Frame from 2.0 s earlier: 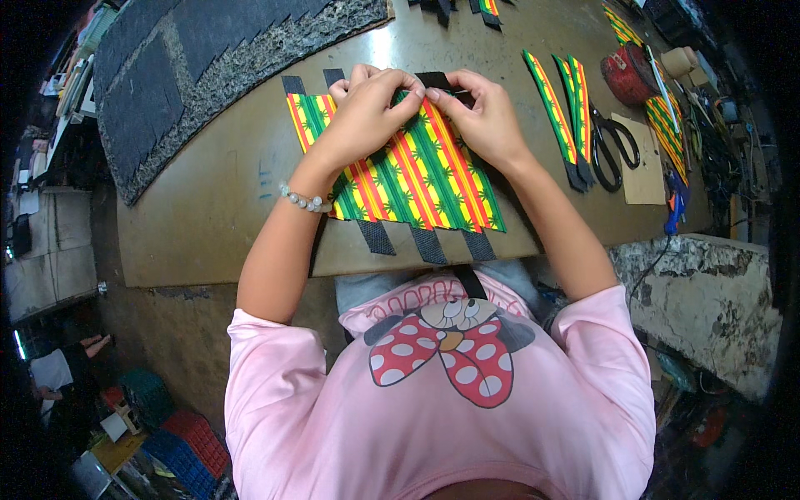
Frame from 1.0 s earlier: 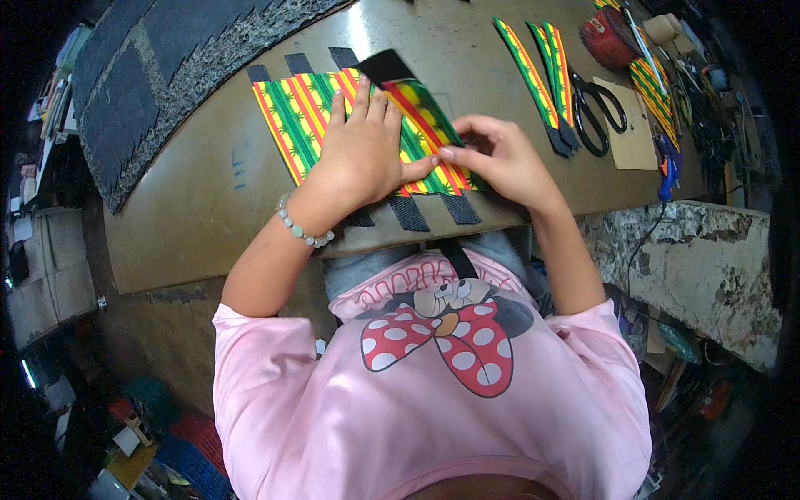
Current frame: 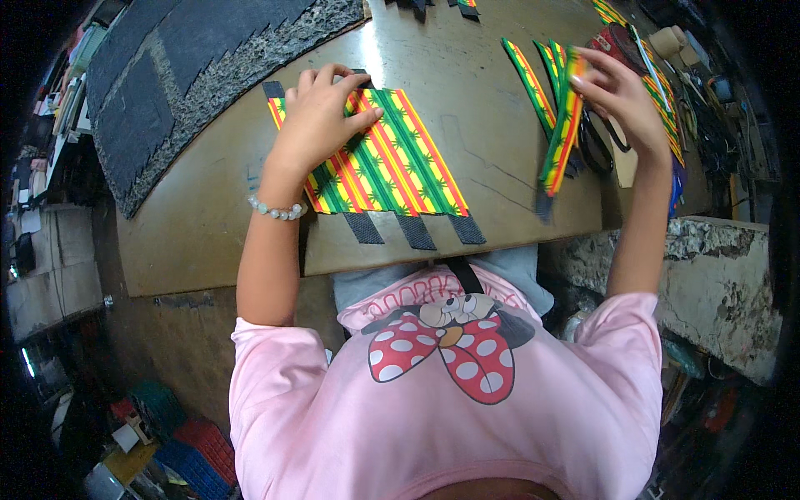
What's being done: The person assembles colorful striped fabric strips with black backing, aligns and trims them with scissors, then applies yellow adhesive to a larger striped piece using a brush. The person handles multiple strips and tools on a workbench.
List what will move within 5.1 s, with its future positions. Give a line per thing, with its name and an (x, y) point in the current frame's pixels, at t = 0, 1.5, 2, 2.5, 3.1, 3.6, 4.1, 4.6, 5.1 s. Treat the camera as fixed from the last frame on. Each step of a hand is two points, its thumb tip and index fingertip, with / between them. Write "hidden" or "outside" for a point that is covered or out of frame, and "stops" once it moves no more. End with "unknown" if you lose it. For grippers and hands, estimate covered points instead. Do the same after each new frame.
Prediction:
striped fabric sheet with black tabs: (372, 156) (386, 169) (376, 167) (383, 158) (364, 144) (360, 143) (362, 140) (370, 143) (383, 164)
striped strip with black backing: (564, 125) (515, 102) stops
striped strip with black backing: hidden hidden (428, 172) (449, 159) (441, 140) (477, 188) (527, 136) (551, 97) (551, 97)
left hand: (374, 109)/(364, 79) (392, 103)/(391, 65) (389, 102)/(382, 64) (411, 137)/(401, 102) (424, 166)/(394, 90) (424, 171)/(399, 95) (427, 187)/(398, 93) (364, 110)/(348, 74) (376, 103)/(367, 91)
right hand: (578, 84)/(569, 57) (404, 98)/(407, 98) (430, 172)/(420, 85) (429, 113)/(436, 102) (442, 116)/(436, 85) (450, 186)/(441, 172) (503, 216)/(494, 193) (429, 91)/(439, 62) (381, 92)/(389, 99)

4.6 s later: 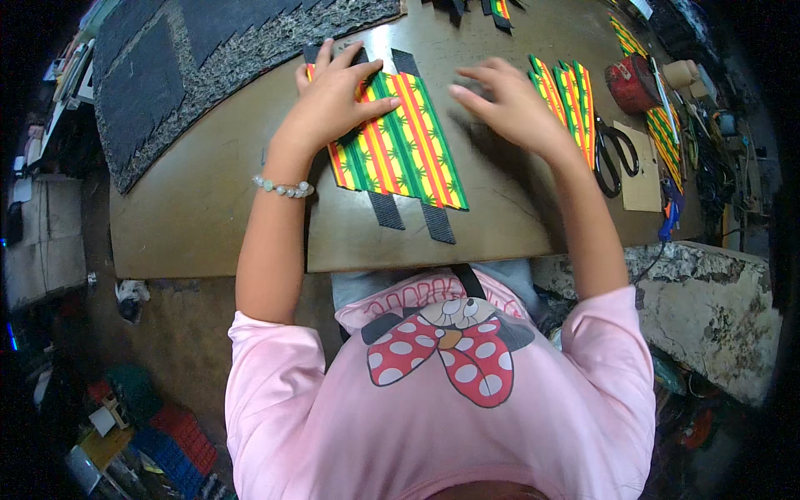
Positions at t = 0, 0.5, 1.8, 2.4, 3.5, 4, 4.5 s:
striped fabric sheet with black tabs: (390, 140) (404, 163) (390, 151) (387, 141) (401, 160) (437, 155) (427, 147)
striped strip with black backing: hidden (447, 166) (483, 207) (469, 184) (576, 122) stops
left hand: (389, 106)/(375, 68) (405, 101)/(395, 87) (403, 91)/(395, 76) (441, 170)/(434, 100) (394, 103)/(383, 43) (430, 90)/(432, 68) (449, 90)/(429, 64)
right hand: (458, 97)/(469, 69) (412, 91)/(417, 98) (467, 177)/(456, 150) (486, 202)/(480, 185) (403, 90)/(404, 86) (464, 95)/(478, 75) (462, 93)/(457, 91)

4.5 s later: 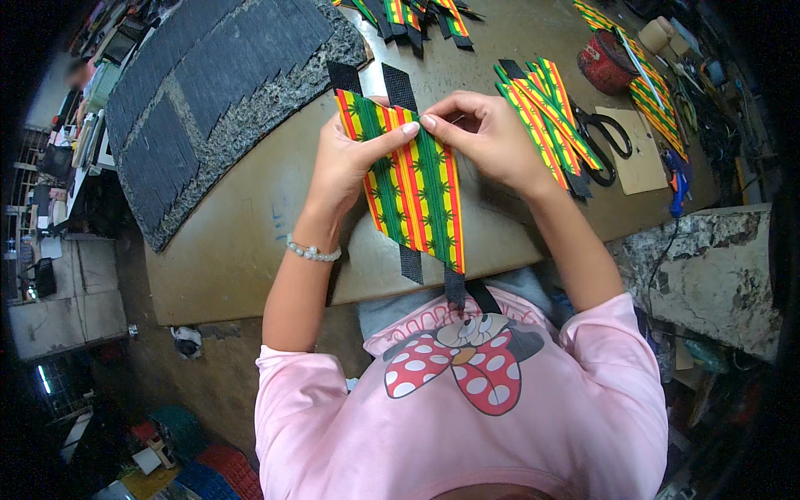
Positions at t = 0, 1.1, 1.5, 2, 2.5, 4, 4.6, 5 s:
striped fabric sheet with black tabs: (406, 181) (403, 183) (405, 173) (402, 151) (409, 109) (386, 89) (347, 88) (345, 85)
striped strip with black backing: hidden (446, 228) (453, 180) (459, 132) (465, 124) (516, 138) (506, 141) (531, 148)
left hand: (412, 126)/(393, 105) (424, 127)/(397, 107) (404, 108)/(377, 91) (358, 92)/(369, 86) (438, 139)/(423, 111) (430, 126)/(394, 97) (407, 114)/(366, 94) (414, 115)/(371, 94)
right hand: (426, 125)/(424, 123) (436, 172)/(437, 160) (437, 155)/(433, 133) (451, 150)/(449, 145) (460, 146)/(457, 137) (453, 165)/(454, 153) (464, 135)/(463, 122) (476, 139)/(478, 126)

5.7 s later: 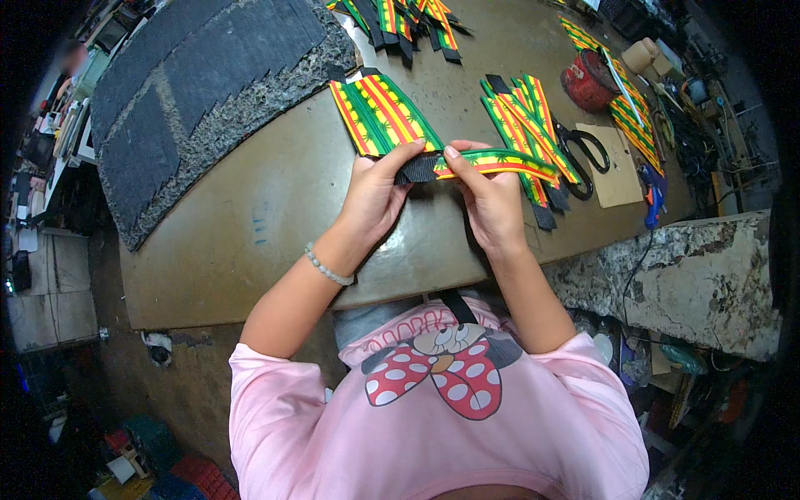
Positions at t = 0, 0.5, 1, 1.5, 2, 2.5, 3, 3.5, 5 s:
striped fabric sheet with black tabs: (382, 116) (386, 123) (380, 122) (374, 118) (376, 118) (394, 111) (410, 169) (404, 192) (364, 110)
striped strip with black backing: (494, 162) (522, 172) (506, 163) (486, 159) (528, 135) (535, 125) stops
striped strip with black backing: hidden hidden hidden hidden hidden hidden hidden (427, 183) (426, 116)
left hand: (417, 141)/(413, 129) (434, 155)/(425, 139) (432, 151)/(425, 140) (422, 148)/(429, 144) (401, 129)/(415, 126) (348, 106)/(381, 95) (413, 134)/(408, 121) (406, 137)/(402, 127) (390, 121)/(385, 111)
right hand: (450, 152)/(453, 143) (448, 164)/(453, 157) (449, 163)/(448, 154) (457, 154)/(446, 152) (531, 143)/(558, 160) (451, 148)/(455, 151) (436, 105)/(426, 110) (409, 122)/(402, 130) (419, 145)/(412, 143)

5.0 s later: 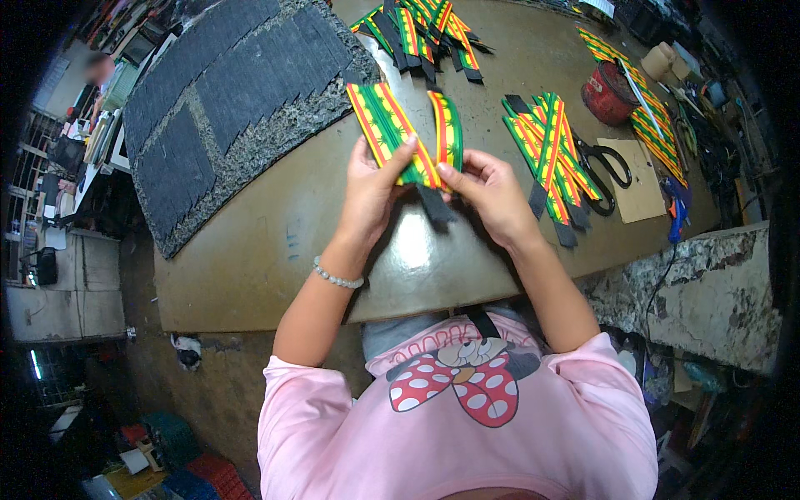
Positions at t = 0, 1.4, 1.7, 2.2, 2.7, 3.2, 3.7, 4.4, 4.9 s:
striped fabric sheet with black tabs: (390, 134) (430, 194) (430, 203) (422, 221) (423, 217) (410, 215) (427, 213) (448, 131) (412, 129)
striped strip with black backing: (448, 140) (558, 153) stops
left hand: (415, 144)/(410, 134) (416, 159)/(410, 140) (419, 159)/(412, 142) (414, 165)/(410, 152) (418, 158)/(413, 152) (399, 152)/(398, 148) (417, 160)/(416, 148) (416, 159)/(374, 124) (411, 148)/(378, 115)
right hand: (442, 168)/(436, 165) (443, 142)/(436, 142) (429, 145)/(425, 144) (425, 149)/(416, 151) (426, 149)/(422, 154) (416, 145)/(405, 147) (437, 149)/(428, 149) (487, 91)/(472, 97) (601, 194)/(606, 167)

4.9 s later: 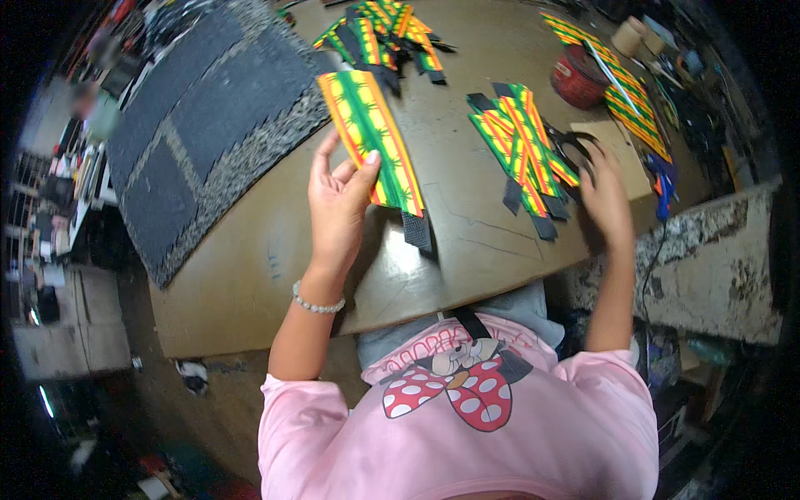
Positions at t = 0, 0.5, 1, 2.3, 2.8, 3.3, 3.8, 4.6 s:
striped fabric sheet with black tabs: (372, 140) (375, 133) (366, 127) (338, 133) (336, 138) (336, 138) (345, 138) (443, 199)
black scissors: (569, 145) (599, 190) (607, 253) (447, 243) (449, 240) (452, 239) (461, 248) (473, 250)
left hand: (372, 160)/(339, 130) (402, 194)/(381, 123) (395, 193)/(359, 123) (377, 185)/(320, 121) (374, 183)/(315, 121) (372, 181)/(313, 123) (373, 180)/(316, 121) (412, 227)/(390, 178)
right hand: (579, 180)/(582, 152) (610, 233)/(616, 191) (585, 260)/(563, 260) (438, 310)/(449, 263) (435, 310)/(449, 260) (436, 298)/(452, 269) (452, 315)/(448, 274) (457, 181)/(449, 168)

